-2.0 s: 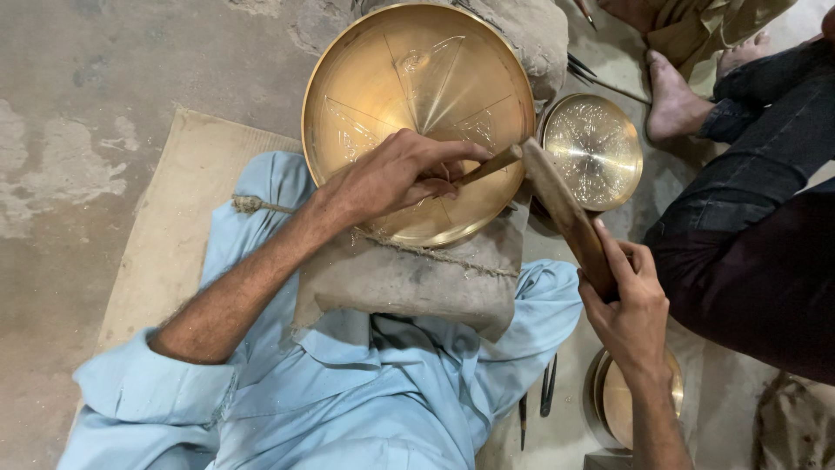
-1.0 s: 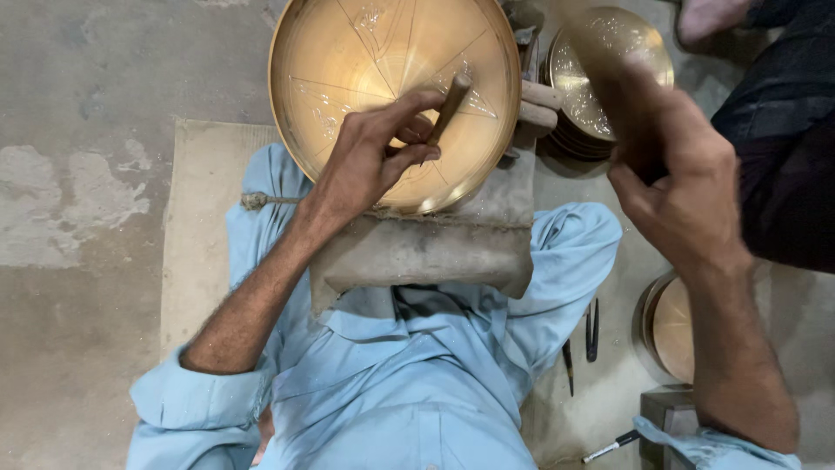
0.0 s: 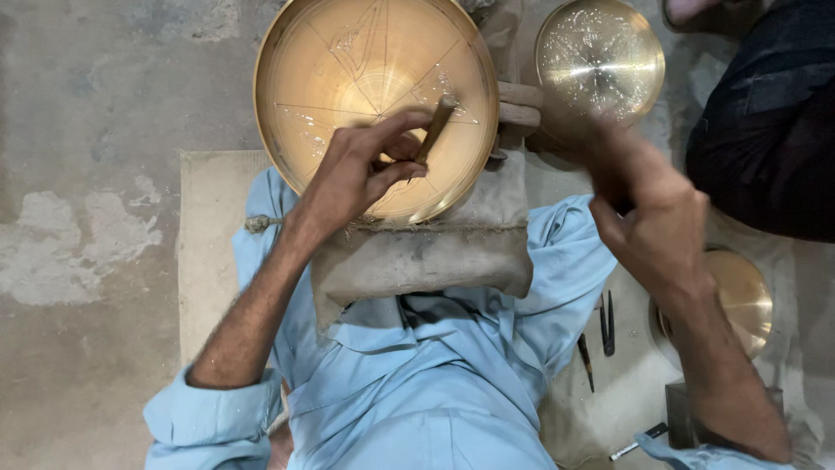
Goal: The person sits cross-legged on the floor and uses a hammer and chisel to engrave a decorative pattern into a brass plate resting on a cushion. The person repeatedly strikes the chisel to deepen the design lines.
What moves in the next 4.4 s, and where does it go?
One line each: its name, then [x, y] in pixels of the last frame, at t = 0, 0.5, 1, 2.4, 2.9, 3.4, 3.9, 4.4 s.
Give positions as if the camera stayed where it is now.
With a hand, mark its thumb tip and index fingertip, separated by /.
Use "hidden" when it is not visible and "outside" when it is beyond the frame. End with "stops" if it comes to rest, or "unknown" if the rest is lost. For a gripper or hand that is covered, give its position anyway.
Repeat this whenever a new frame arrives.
small engraving chisel: [433, 133] [461, 143] [473, 157] [461, 146] [473, 166] [466, 147] [443, 127] [454, 138]
wooden mallet stick: [587, 144] [552, 165] [650, 169] [560, 164] [558, 191] [556, 185] [595, 138] [562, 140]
left hand: [424, 169]/[434, 119] [432, 171]/[469, 121] [436, 173]/[471, 141] [435, 171]/[468, 120] [435, 165]/[473, 148] [438, 167]/[469, 149] [425, 163]/[437, 108] [426, 169]/[453, 120]
right hand: [595, 195]/[604, 119] [596, 231]/[594, 159] [590, 218]/[631, 181] [599, 218]/[602, 160] [583, 238]/[593, 197] [576, 240]/[589, 190] [603, 203]/[630, 147] [616, 200]/[612, 135]

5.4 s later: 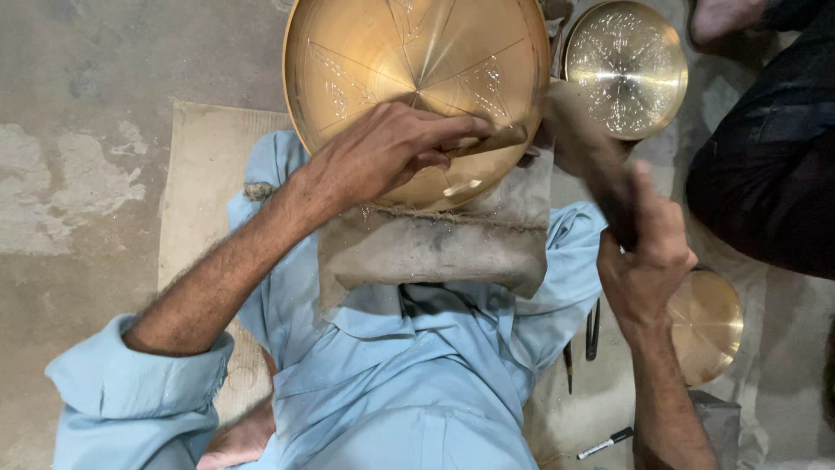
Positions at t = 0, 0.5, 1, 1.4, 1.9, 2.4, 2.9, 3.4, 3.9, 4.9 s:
small engraving chisel: [485, 144] [479, 130] [488, 137] [493, 156] [489, 187] [470, 127] [477, 140] [479, 157] [476, 168] [463, 137]
wooden mallet stick: [594, 163] [577, 175] [583, 160] [681, 199] [628, 274] [604, 178] [648, 188] [659, 201] [641, 225] [621, 181]
left hand: [451, 164]/[488, 123] [451, 163]/[482, 113] [453, 164]/[492, 116] [451, 167]/[495, 136] [447, 168]/[492, 165] [439, 162]/[468, 107] [444, 163]/[479, 118] [440, 169]/[481, 139] [430, 160]/[474, 147] [429, 168]/[462, 119]
right hand: [619, 227]/[645, 171] [603, 239]/[617, 172] [615, 232]/[626, 176] [596, 225]/[641, 201] [574, 248]/[592, 243] [578, 239]/[616, 196] [611, 210]/[661, 169] [583, 237]/[623, 205] [575, 240]/[620, 222] [593, 225]/[641, 170]

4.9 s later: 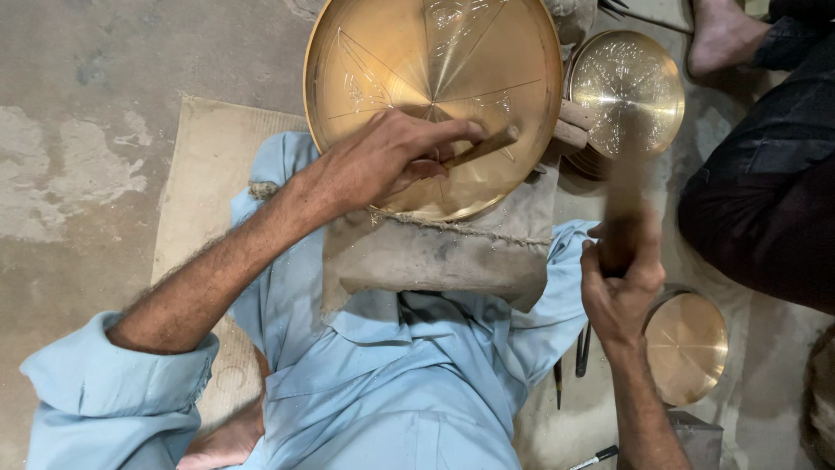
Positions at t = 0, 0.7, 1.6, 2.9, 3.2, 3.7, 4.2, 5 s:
small engraving chisel: [480, 149] [483, 172] [448, 118] [441, 119] [451, 119] [450, 124] [426, 111] [448, 123]
wooden mallet stick: [626, 202] [579, 212] [692, 261] [604, 100] [591, 139] [638, 144] [609, 108] [612, 99]
left hand: [445, 177]/[481, 132] [440, 176]/[483, 160] [440, 160]/[446, 102] [432, 161]/[434, 101] [431, 160]/[443, 101] [433, 161]/[447, 102] [428, 160]/[420, 102] [429, 163]/[442, 105]
right hand: [597, 243]/[646, 193] [574, 262]/[605, 222] [581, 255]/[644, 223] [629, 175]/[644, 83] [636, 204]/[622, 120] [647, 183]/[661, 100] [646, 153]/[647, 74] [648, 176]/[659, 86]

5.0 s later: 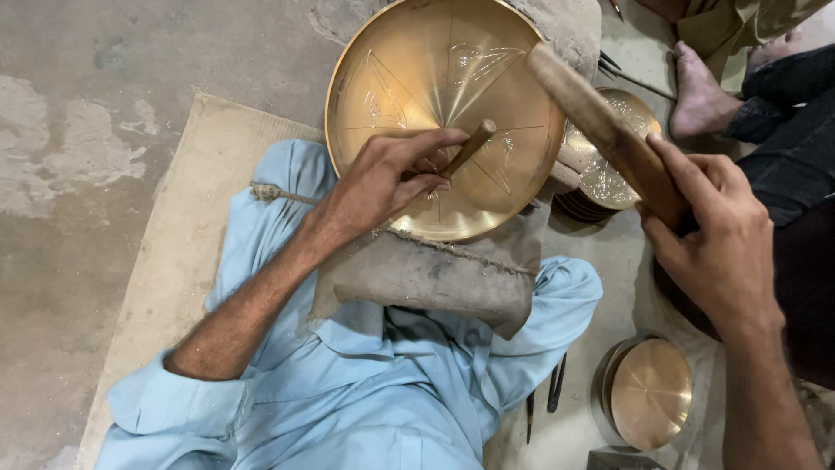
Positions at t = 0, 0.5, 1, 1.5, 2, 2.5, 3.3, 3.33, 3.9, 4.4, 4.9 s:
small engraving chisel: [467, 150] [462, 145] [465, 155] [471, 161] [462, 153] [444, 144] [442, 149] [443, 149] [270, 160] [237, 318] [238, 303]
wooden mallet stick: [617, 144] [630, 129] [631, 124] [636, 201] [648, 144] [630, 134] [573, 116] [579, 116] [655, 162] [528, 294] [530, 290]
left hand: [445, 185]/[464, 133] [443, 182]/[458, 127] [446, 191]/[464, 137] [445, 194]/[469, 144] [440, 188]/[458, 134] [439, 186]/[437, 129] [441, 187]/[438, 130] [441, 188]/[438, 132] [300, 173]/[273, 150] [260, 316]/[252, 318] [278, 311]/[266, 288]
right hand: [645, 215]/[660, 137] [633, 207]/[641, 125] [618, 211]/[634, 133] [619, 227]/[647, 165] [629, 209]/[654, 135] [618, 185]/[631, 94] [652, 175]/[615, 86] [653, 172]/[619, 84] [659, 226]/[685, 167] [516, 317]/[533, 288] [518, 322]/[542, 294]

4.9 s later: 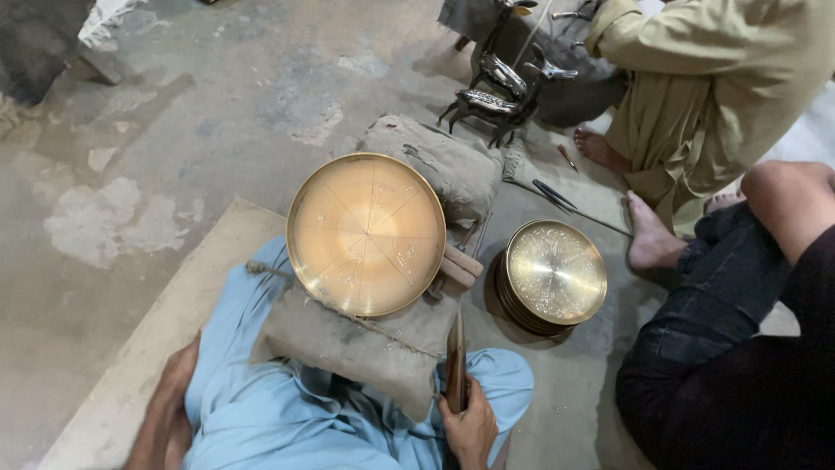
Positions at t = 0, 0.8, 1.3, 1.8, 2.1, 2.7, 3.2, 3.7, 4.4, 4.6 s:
small engraving chisel: [198, 335] [205, 316] [298, 212] [322, 261] [279, 233] [306, 270] [269, 246] [327, 219] [348, 219] [347, 220]
wooden mallet stick: [457, 368] [458, 408] [435, 415] [435, 415] [435, 415] [435, 415] [435, 415] [487, 370] [595, 277] [566, 263]
large brass plate with star pattern: [365, 235] [365, 235] [392, 235] [404, 247] [397, 244] stops
left hand: [220, 341]/[219, 323] [229, 304]/[227, 328] [309, 213]/[309, 217] [337, 271]/[325, 270] [299, 239]/[293, 244] [319, 283]/[320, 264] [284, 260]/[281, 245] [344, 239]/[321, 203] [365, 242]/[344, 208] [364, 243]/[342, 208]
right hand: [439, 396]/[467, 373] [458, 394]/[465, 372] [445, 290]/[443, 303] [481, 272]/[478, 274] [503, 309]/[494, 306] [424, 341]/[429, 326] [455, 352]/[450, 333] [419, 393]/[437, 378] [559, 343]/[597, 318] [543, 316]/[573, 277]

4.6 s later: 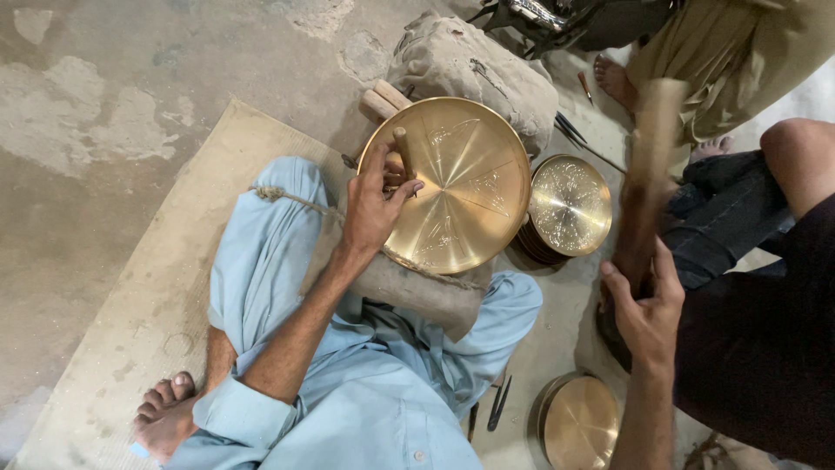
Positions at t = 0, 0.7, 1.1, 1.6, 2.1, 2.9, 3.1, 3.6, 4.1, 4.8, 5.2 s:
small engraving chisel: [406, 157] [404, 158] [408, 160] [409, 159] [413, 165] [415, 168] [415, 167] [422, 169] [425, 169] [433, 178] [436, 180]
wooden mallet stick: [642, 215] [495, 109] [516, 136] [516, 136] [515, 139] [525, 144] [525, 147] [521, 139] [518, 126] [533, 138] [541, 179]
left hand: [422, 183]/[401, 143] [420, 185]/[400, 147] [421, 184]/[404, 146] [423, 185]/[406, 146] [425, 188]/[409, 149] [428, 191]/[411, 152] [428, 192]/[412, 154] [432, 196]/[419, 156] [432, 197]/[423, 155] [435, 202]/[434, 162] [435, 205]/[437, 163]
right hand: [606, 265]/[641, 229] [551, 155]/[541, 93] [549, 148]/[517, 102] [546, 140]/[511, 102] [541, 148]/[509, 108] [547, 151]/[513, 109] [547, 159]/[521, 114] [556, 168]/[530, 121] [561, 182]/[539, 126] [569, 190]/[553, 135] [570, 202]/[556, 144]

